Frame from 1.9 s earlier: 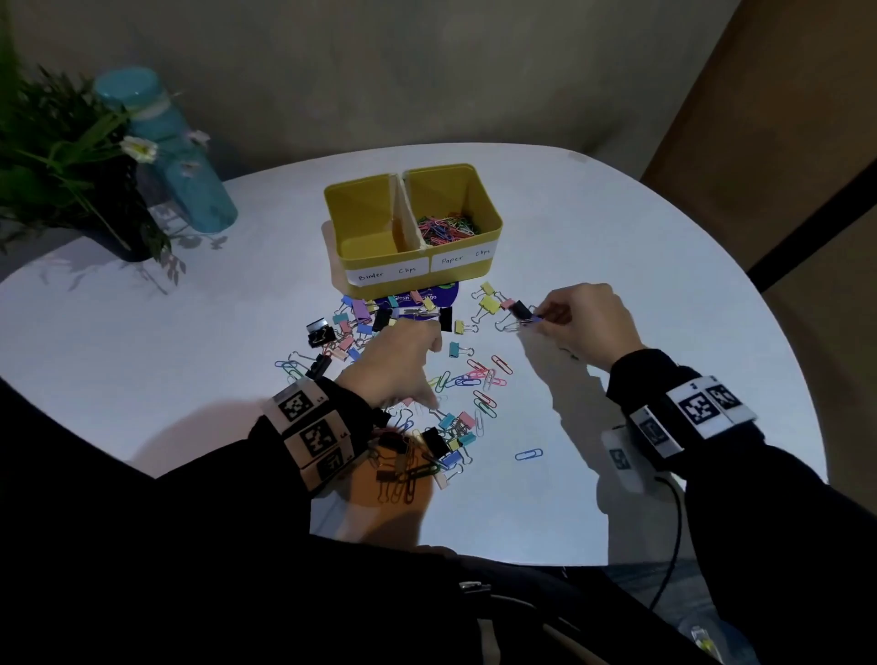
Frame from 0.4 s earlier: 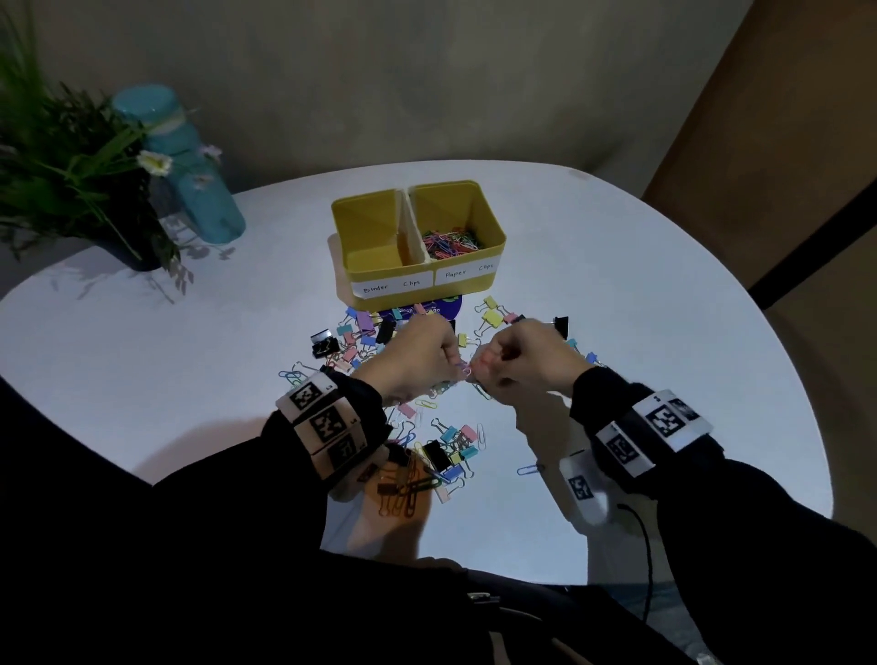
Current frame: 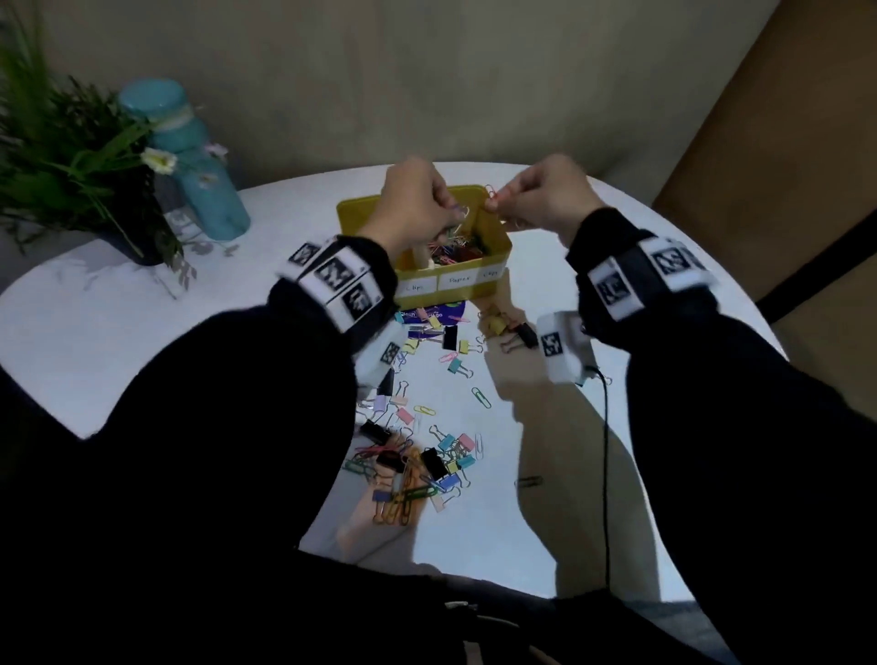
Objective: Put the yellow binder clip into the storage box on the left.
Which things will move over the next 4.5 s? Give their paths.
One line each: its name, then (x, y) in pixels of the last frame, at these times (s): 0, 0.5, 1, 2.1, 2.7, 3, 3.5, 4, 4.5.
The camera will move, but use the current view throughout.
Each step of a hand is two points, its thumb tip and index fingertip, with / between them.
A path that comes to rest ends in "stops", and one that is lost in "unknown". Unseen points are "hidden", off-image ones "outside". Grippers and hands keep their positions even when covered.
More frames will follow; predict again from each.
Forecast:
teal binder clip: (456, 366) (456, 366) (456, 366) hidden (524, 375) stops
left hand: (462, 217)/(452, 218) (452, 272)/(462, 274) (412, 384)/(450, 351) (443, 390)/(465, 359) (439, 365)/(483, 335) (467, 377)/(461, 365) (436, 432)/(431, 411) (424, 460)/(413, 450) (443, 461)/(431, 433)
right hand: (484, 205)/(496, 209) (507, 236)/(506, 244) (464, 351)/(457, 335) (476, 339)/(457, 307) (541, 407)/(506, 376) (528, 449)/(541, 414) (470, 441)/(499, 414) (465, 458)/(461, 432) (470, 438)/(467, 419)

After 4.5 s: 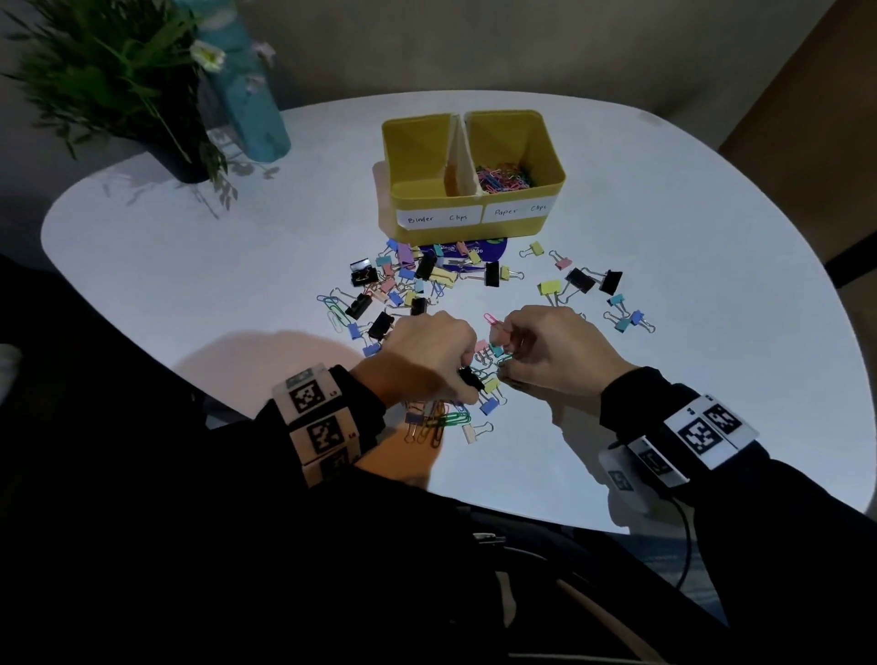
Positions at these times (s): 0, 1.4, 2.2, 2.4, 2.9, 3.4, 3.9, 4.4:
yellow binder clip: hidden (461, 406) (461, 406) (461, 406) (461, 406) (481, 407) (491, 392) (558, 316)
left hand: (478, 390)/(467, 364) (408, 354)/(398, 336) (428, 417)/(434, 387) (425, 421)/(432, 384) (379, 379)/(404, 364) (479, 433)/(469, 413) (458, 408)/(458, 406) (478, 400)/(481, 389)
right hand: (505, 371)/(504, 352) (492, 352)/(481, 354) (547, 370)/(531, 370) (510, 391)/(490, 386) (486, 423)/(480, 403) (495, 418)/(503, 398) (492, 407)/(497, 380) (555, 332)/(560, 313)

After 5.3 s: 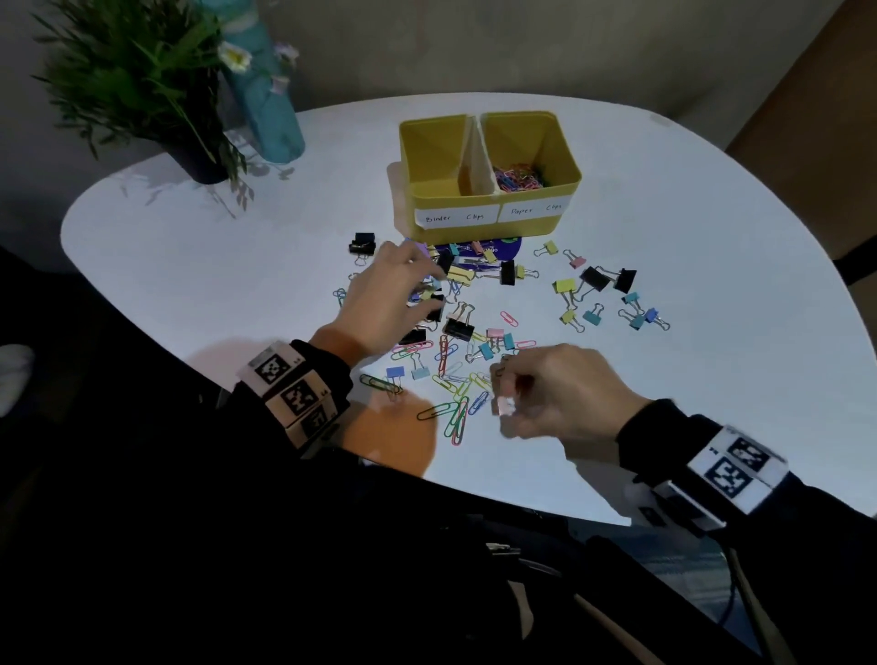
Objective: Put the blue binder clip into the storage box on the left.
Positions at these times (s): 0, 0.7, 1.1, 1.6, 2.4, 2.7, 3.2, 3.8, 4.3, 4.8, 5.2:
bunch of multicolored paper clips: (462, 400) (462, 400) (462, 400) (474, 391) (466, 360) (477, 350) (515, 330) (520, 324) (537, 300) (578, 181) (540, 154)
bunch of green paper clips: hidden hidden hidden hidden (427, 410) (436, 399) (465, 372) (476, 380) (487, 355) (499, 196) (516, 156)
left hand: (443, 302)/(442, 277) (428, 353)/(429, 344) (453, 439)/(431, 353) (454, 425)/(426, 359) (439, 384)/(418, 344) (447, 431)/(433, 380) (490, 436)/(454, 353) (486, 412)/(482, 344) (470, 357)/(470, 359) (495, 213)/(492, 208) (516, 143)/(514, 142)
right hand: (507, 428)/(512, 400) (521, 386)/(510, 376) (511, 347)/(495, 340) (498, 416)/(482, 357) (467, 365)/(467, 360) (477, 353)/(480, 354) (522, 330)/(520, 326) (527, 324)/(526, 318) (540, 303)/(542, 296) (572, 182)/(576, 175) (549, 146)/(543, 132)

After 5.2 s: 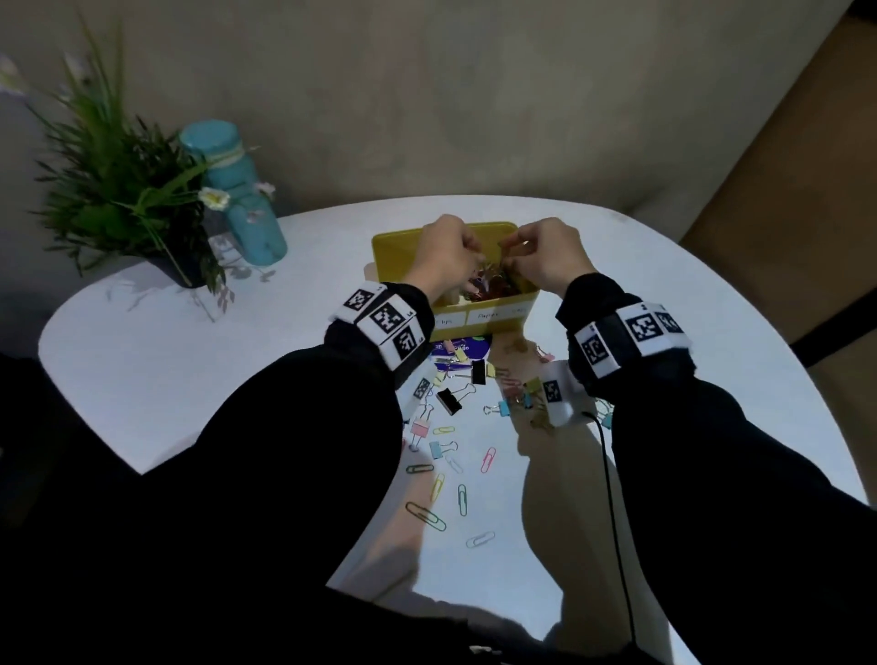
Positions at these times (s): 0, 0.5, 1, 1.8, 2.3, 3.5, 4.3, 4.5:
bunch of pink paper clips: hidden hidden hidden (417, 492) (417, 492) (417, 492) (434, 491) (436, 500)
left hand: (478, 257)/(477, 254) (421, 419)/(430, 416) (404, 479)/(396, 454) (404, 510)/(387, 475) (359, 477)/(354, 457) (401, 543)/(395, 524) (445, 554)/(410, 482) (450, 535)/(419, 501)
right hand: (509, 258)/(504, 245) (507, 447)/(516, 441) (447, 423)/(428, 414) (484, 486)/(457, 476) (467, 462)/(446, 453) (477, 506)/(453, 494) (447, 526)/(435, 469) (449, 502)/(442, 488)

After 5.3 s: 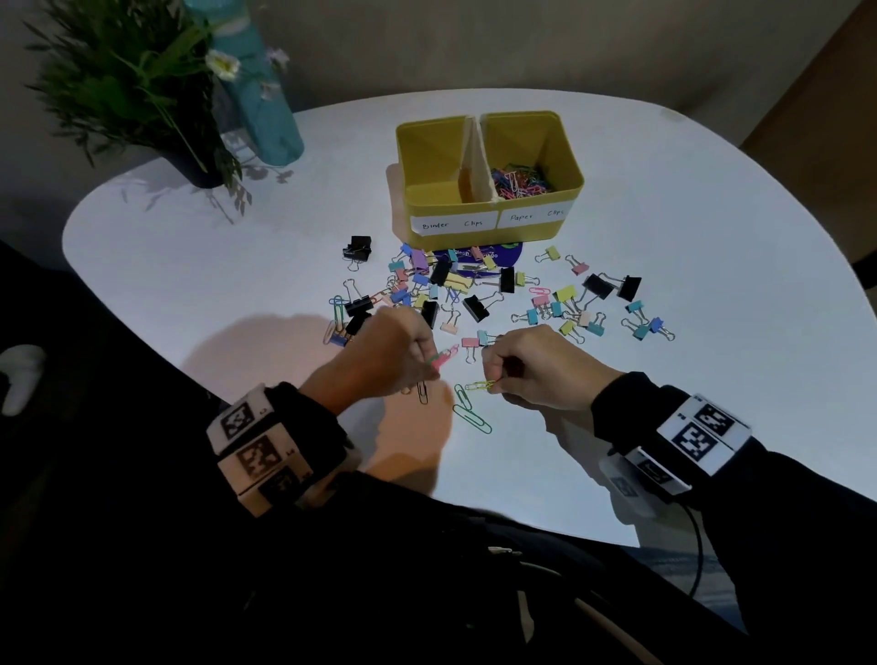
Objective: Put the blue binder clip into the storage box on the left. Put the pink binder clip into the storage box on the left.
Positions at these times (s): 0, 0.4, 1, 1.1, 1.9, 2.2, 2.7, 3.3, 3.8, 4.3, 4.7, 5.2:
bunch of pink paper clips: (444, 358) (444, 320) (472, 234) (493, 211) hidden hidden hidden hidden hidden hidden hidden hidden
large green paper clips: (471, 417) (463, 399) (537, 305) (567, 278) hidden hidden hidden hidden hidden hidden hidden hidden
small green paper clip: hidden hidden hidden hidden hidden (460, 498) (455, 502) (489, 385) (488, 381) (550, 226) hidden hidden
pink paper clip: hidden hidden (509, 377) (509, 377) (509, 377) (509, 377) (509, 377) (509, 377) (509, 377) (509, 377) (509, 377) (510, 399)
yellow and white paper clips: hidden hidden (443, 396) (443, 396) (443, 396) (443, 396) (443, 396) (452, 399) (458, 383) hidden hidden hidden
left hand: (439, 377)/(429, 368) (442, 343)/(428, 333) (475, 260)/(461, 252) (500, 231)/(483, 225) (465, 181)/(471, 178) (440, 300)/(445, 302) (435, 346)/(446, 349) (447, 400)/(437, 395) (439, 372)/(443, 372) (473, 381)/(455, 369) (461, 377)/(454, 363) (465, 391)/(456, 370)
right hand: (491, 388)/(500, 387) (464, 420)/(477, 398) (541, 324)/(538, 317) (568, 292)/(567, 287) (560, 162)/(575, 112) (513, 334)/(511, 335) (452, 517)/(452, 380) (484, 399)/(503, 367) (505, 381)/(502, 383) (548, 224)/(547, 230) (548, 150)/(550, 136) (509, 413)/(527, 393)

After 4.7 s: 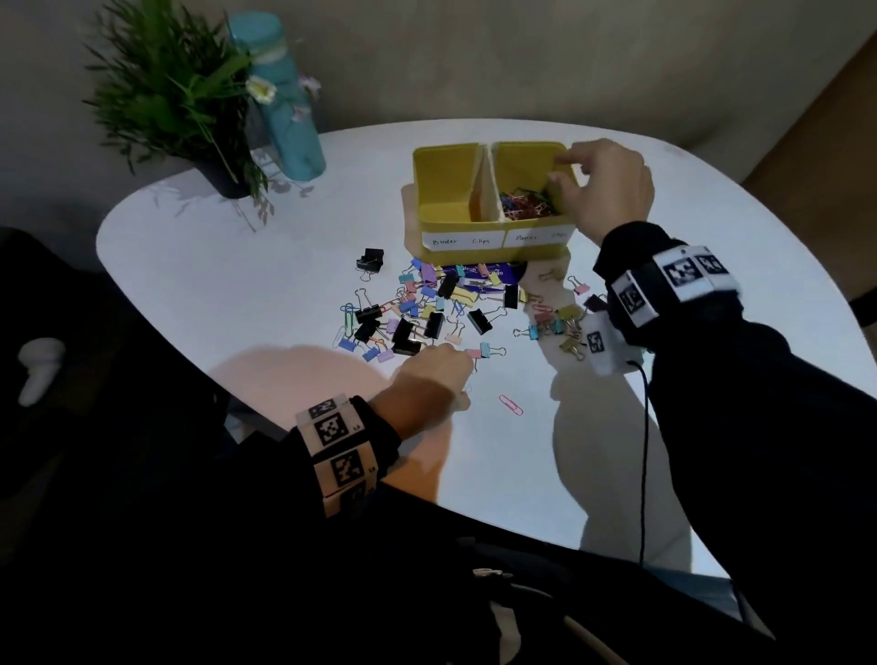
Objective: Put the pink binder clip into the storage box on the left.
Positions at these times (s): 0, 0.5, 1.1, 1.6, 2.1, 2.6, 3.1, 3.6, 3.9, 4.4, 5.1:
pink paper clip: (511, 404) (509, 403) (524, 355) (580, 159) hidden hidden hidden hidden hidden hidden hidden
green and blue paper clips: (348, 322) (348, 322) (348, 322) (348, 322) (348, 322) (348, 322) (348, 322) (348, 322) (344, 323) (328, 299) hidden
left hand: (463, 385)/(457, 372) (467, 399)/(459, 379) (460, 392)/(456, 395) (535, 154)/(542, 138) (510, 197)/(525, 189) (364, 282)/(377, 282) (357, 287)/(376, 277) (363, 322)/(361, 303) (363, 320)/(345, 295) (342, 308)/(333, 305) (323, 336)/(321, 324)
right hand: (554, 176)/(557, 164) (508, 421)/(526, 403) (524, 357)/(533, 362) (572, 174)/(569, 171) (537, 304)/(562, 301) (536, 303)/(541, 310) (568, 169)/(564, 170) (460, 308)/(470, 307) (450, 306)/(477, 299) (472, 307)/(478, 307) (466, 294)/(492, 292)

